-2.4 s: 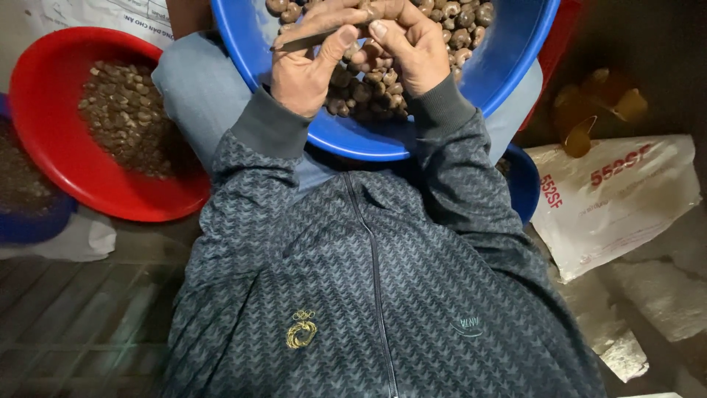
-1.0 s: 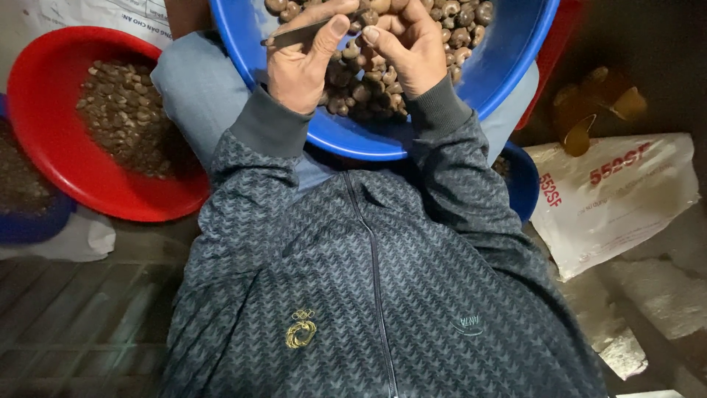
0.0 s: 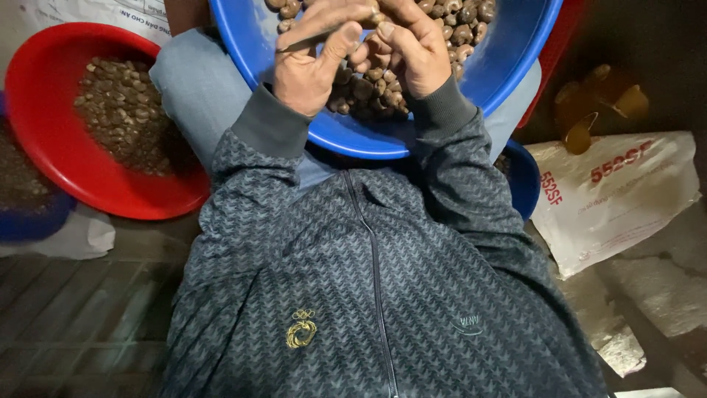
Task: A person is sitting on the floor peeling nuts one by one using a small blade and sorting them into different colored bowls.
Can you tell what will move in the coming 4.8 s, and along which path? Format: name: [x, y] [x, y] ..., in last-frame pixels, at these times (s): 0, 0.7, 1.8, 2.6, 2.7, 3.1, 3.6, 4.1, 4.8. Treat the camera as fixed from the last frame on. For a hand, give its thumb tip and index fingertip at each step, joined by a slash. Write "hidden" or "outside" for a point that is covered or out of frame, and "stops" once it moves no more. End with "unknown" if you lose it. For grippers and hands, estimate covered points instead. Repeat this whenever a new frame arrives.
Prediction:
small metal blade: [314, 39] [309, 19] hidden [343, 18] [338, 15] [337, 19] [337, 13] [337, 14] [351, 21]
left hand: [360, 35]/[367, 14] [349, 18]/[357, 3] [327, 1]/outside [385, 17]/[394, 1] [382, 16]/outside [384, 21]/[395, 7] [380, 14]/outside [381, 11]/outside [392, 24]/[404, 8]
right hand: [387, 29]/outside [531, 140]/[534, 130] [448, 5]/outside [406, 23]/outside [406, 25]/outside [398, 36]/outside [390, 35]/outside [397, 30]/outside [410, 25]/[396, 1]

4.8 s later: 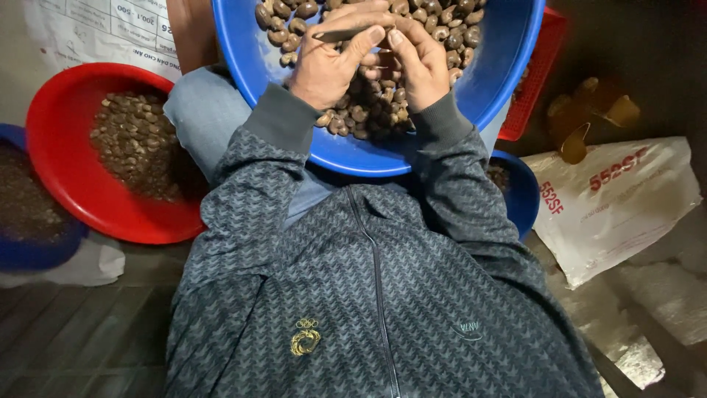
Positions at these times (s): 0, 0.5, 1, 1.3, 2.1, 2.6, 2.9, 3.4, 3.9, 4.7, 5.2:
small metal blade: [342, 34] [335, 34] [336, 30] hidden hidden hidden [321, 25] [329, 22] [336, 30] stops
brown cashew nut: [388, 28] [396, 21] [405, 29] [546, 93] hidden hidden hidden hidden hidden hidden hidden
brown cashew nut: hidden hidden hidden hidden hidden hidden hidden [385, 19] [389, 28] stops
left hand: [379, 34]/[389, 20] [374, 32]/[383, 13] [375, 33]/[384, 16] [361, 24]/[371, 20] [359, 22]/[362, 10] [357, 21]/[363, 8] [353, 18]/[363, 12] [364, 24]/[371, 15] [372, 31]/[381, 15] stops
right hand: [396, 38]/[383, 18] [412, 32]/[392, 22] [414, 38]/[404, 26] [551, 103]/[553, 89] [506, 81]/[514, 60] [395, 62]/[399, 45] [401, 66]/[404, 46] [403, 36]/[404, 14] [397, 45]/[403, 12] [377, 48]/[404, 11] [377, 46]/[395, 14]

